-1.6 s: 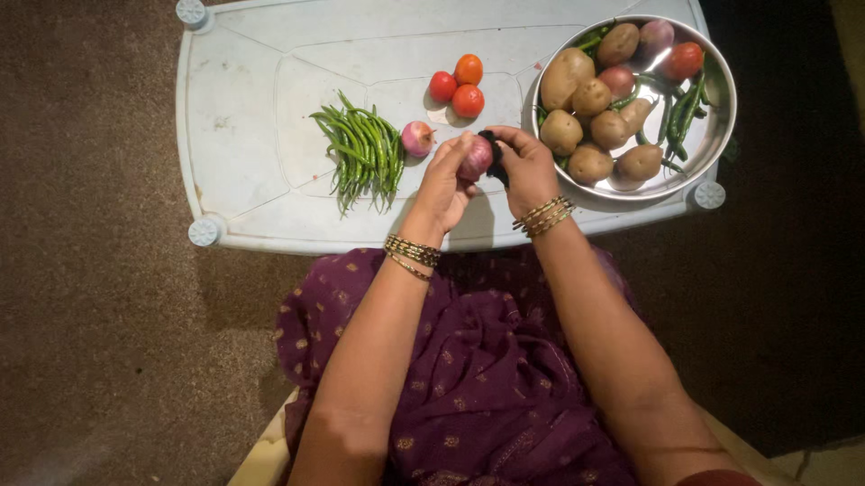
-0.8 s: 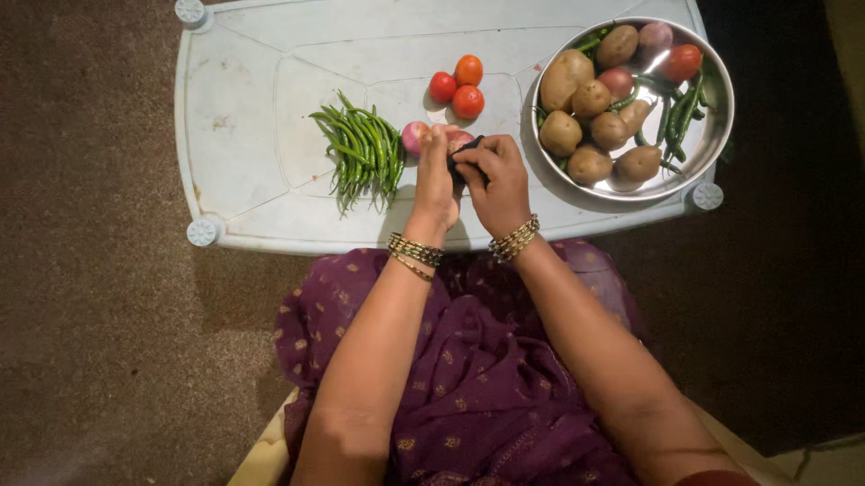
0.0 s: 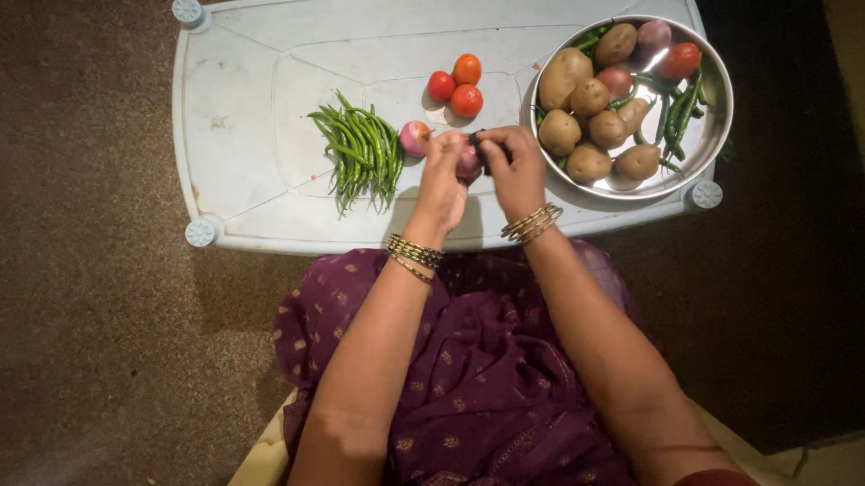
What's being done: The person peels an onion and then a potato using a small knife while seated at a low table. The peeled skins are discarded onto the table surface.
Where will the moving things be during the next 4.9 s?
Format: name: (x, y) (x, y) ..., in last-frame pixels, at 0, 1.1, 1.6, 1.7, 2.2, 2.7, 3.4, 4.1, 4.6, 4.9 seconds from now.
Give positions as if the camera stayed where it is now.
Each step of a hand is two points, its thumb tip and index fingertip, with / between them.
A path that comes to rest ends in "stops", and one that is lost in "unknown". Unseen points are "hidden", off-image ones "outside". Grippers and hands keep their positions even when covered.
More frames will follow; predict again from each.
small black peeling tool: (480, 151) (487, 153) (457, 155) (462, 153) (491, 156) (456, 172) (496, 157) (481, 157) (450, 157) (468, 149)
left hand: (453, 136)/(460, 133) (455, 138)/(460, 136) (436, 138)/(452, 135) (439, 137)/(453, 137) (477, 158)/(467, 145) (435, 128)/(444, 143) (461, 151)/(464, 141) (461, 154)/(458, 145) (426, 141)/(446, 140) (445, 140)/(459, 138)
right hand: (487, 144)/(486, 138) (489, 145)/(482, 135) (457, 172)/(452, 162) (460, 167)/(458, 156) (496, 142)/(483, 145) (459, 174)/(462, 164) (490, 151)/(491, 139) (480, 155)/(477, 145) (453, 174)/(448, 158) (476, 156)/(468, 144)

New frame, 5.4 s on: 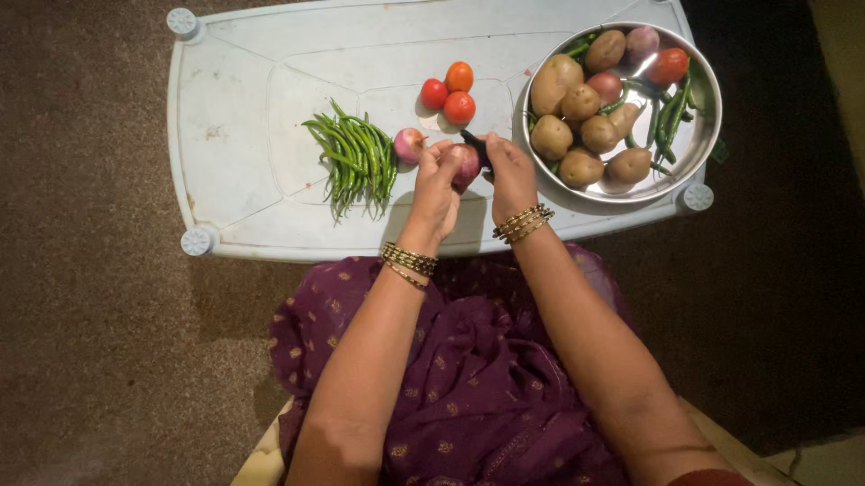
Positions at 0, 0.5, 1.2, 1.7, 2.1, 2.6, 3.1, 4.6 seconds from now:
dark red onion: (462, 163) (450, 168) (458, 169) (454, 161) (440, 155) (461, 163) (441, 158) (461, 159)
small black peeling tool: (478, 149) (459, 156) (465, 151) (476, 145) (462, 155) (479, 146) (443, 160) (478, 150)
left hand: (455, 150)/(451, 140) (437, 146)/(442, 141) (442, 146)/(450, 144) (439, 143)/(443, 142) (416, 140)/(427, 135) (447, 145)/(456, 143) (430, 148)/(435, 136) (454, 139)/(452, 131)
right hand: (493, 140)/(479, 143) (456, 169)/(454, 151) (467, 158)/(463, 144) (474, 149)/(471, 143) (457, 169)/(467, 154) (484, 149)/(480, 140) (447, 179)/(443, 163) (473, 162)/(477, 141)

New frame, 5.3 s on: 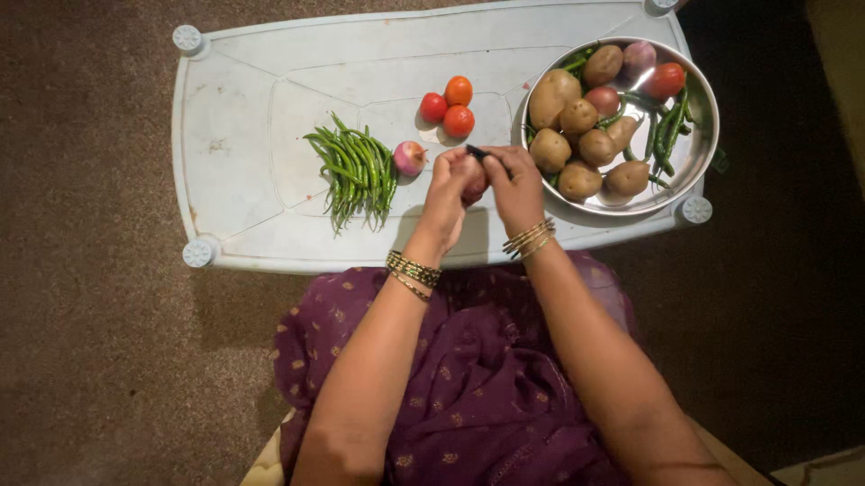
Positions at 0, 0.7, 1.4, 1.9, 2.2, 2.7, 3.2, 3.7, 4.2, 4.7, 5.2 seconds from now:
dark red onion: (470, 180) (447, 164) (472, 180) (449, 172) (443, 166) (466, 178) (446, 169) (472, 185) (447, 167) (461, 179) (463, 184)
small black peeling tool: (480, 158) (449, 174) (481, 164) (470, 167) (456, 174) (482, 168) (447, 177) (489, 174) (446, 190) (479, 168) (481, 168)
left hand: (465, 163)/(467, 153) (432, 154)/(441, 150) (469, 166)/(463, 161) (420, 156)/(441, 153) (420, 150)/(432, 149) (456, 164)/(458, 159) (419, 156)/(440, 152) (472, 178)/(456, 159) (426, 161)/(435, 152) (447, 159)/(459, 153) (456, 164)/(456, 157)
right hand: (489, 161)/(483, 151) (452, 192)/(447, 182) (490, 155)/(476, 156) (467, 177)/(471, 167) (459, 186)/(463, 180) (487, 165)/(483, 154) (450, 195)/(444, 182) (492, 165)/(483, 159) (446, 205)/(441, 190) (481, 169)/(477, 161) (481, 169)/(477, 159)

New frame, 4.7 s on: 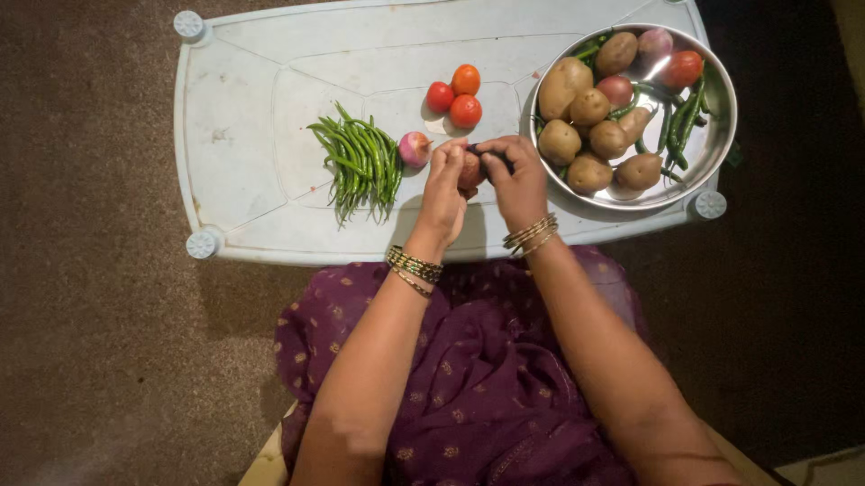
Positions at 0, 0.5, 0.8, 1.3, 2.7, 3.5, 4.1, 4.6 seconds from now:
dark red onion: (466, 169) (469, 173) (453, 156) (458, 162) (456, 161) (454, 165) (459, 171) (457, 164)
small black peeling tool: (485, 157) (487, 157) (472, 177) (486, 173) (456, 175) (459, 166) (469, 159) (457, 165)
left hand: (452, 147)/(465, 141) (462, 153)/(462, 146) (427, 145)/(450, 145) (441, 149)/(458, 151) (438, 146)/(446, 147) (442, 151)/(446, 142) (447, 152)/(451, 145) (440, 153)/(448, 144)
right hand: (487, 158)/(483, 150) (487, 158)/(483, 147) (467, 181)/(469, 170) (482, 171)/(484, 160) (466, 173)/(456, 160) (468, 170)/(466, 157) (471, 170)/(475, 156) (467, 169)/(467, 158)

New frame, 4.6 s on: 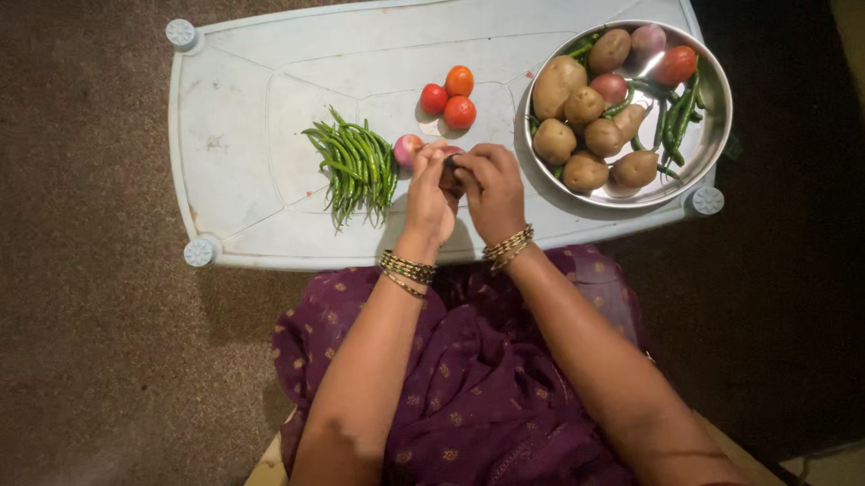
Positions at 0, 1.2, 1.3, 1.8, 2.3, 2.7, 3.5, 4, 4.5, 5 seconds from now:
small black peeling tool: (451, 166) (463, 174) (469, 172) (479, 174) (446, 172) (461, 160) (465, 162) (460, 172) (471, 163) (480, 167)
left hand: (434, 154)/(443, 145) (417, 150)/(427, 140) (424, 147)/(435, 140) (436, 151)/(449, 145) (421, 148)/(437, 138) (437, 151)/(456, 149) (439, 154)/(439, 151) (427, 149)/(432, 141) (437, 152)/(440, 144) (460, 168)/(457, 154)
right hand: (461, 170)/(461, 159) (464, 178)/(467, 165) (471, 173)/(474, 160) (476, 165)/(476, 153) (455, 183)/(449, 170) (463, 172)/(460, 161) (464, 171)/(464, 158) (463, 178)/(465, 168) (475, 168)/(475, 158) (483, 161)/(479, 153)

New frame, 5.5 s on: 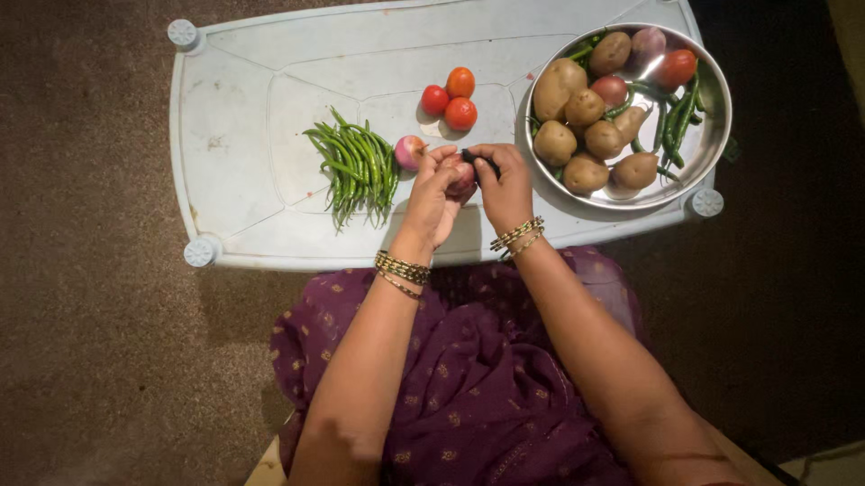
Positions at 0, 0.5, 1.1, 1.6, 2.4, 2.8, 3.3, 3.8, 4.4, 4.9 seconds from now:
dark red onion: (459, 175) (448, 164) (451, 175) (460, 174) (449, 163) (459, 175) (462, 172) (443, 158) (459, 170) (450, 171)
small black peeling tool: (474, 162) (448, 168) (453, 163) (474, 162) (447, 167) (474, 162) (478, 164) (449, 175) (480, 173) (464, 163)
left hand: (457, 169)/(452, 150) (436, 156)/(445, 145) (431, 153)/(450, 152) (440, 153)/(458, 149) (422, 147)/(445, 144) (444, 146)/(456, 146) (454, 159)/(451, 150) (426, 150)/(435, 141) (446, 159)/(454, 149) (437, 151)/(442, 143)
right hand: (479, 162)/(474, 152) (454, 184)/(448, 170) (461, 171)/(458, 159) (480, 154)/(475, 152) (448, 183)/(445, 173) (471, 160)/(469, 153) (483, 154)/(474, 152) (452, 185)/(453, 177) (478, 163)/(475, 155) (469, 166)/(466, 155)

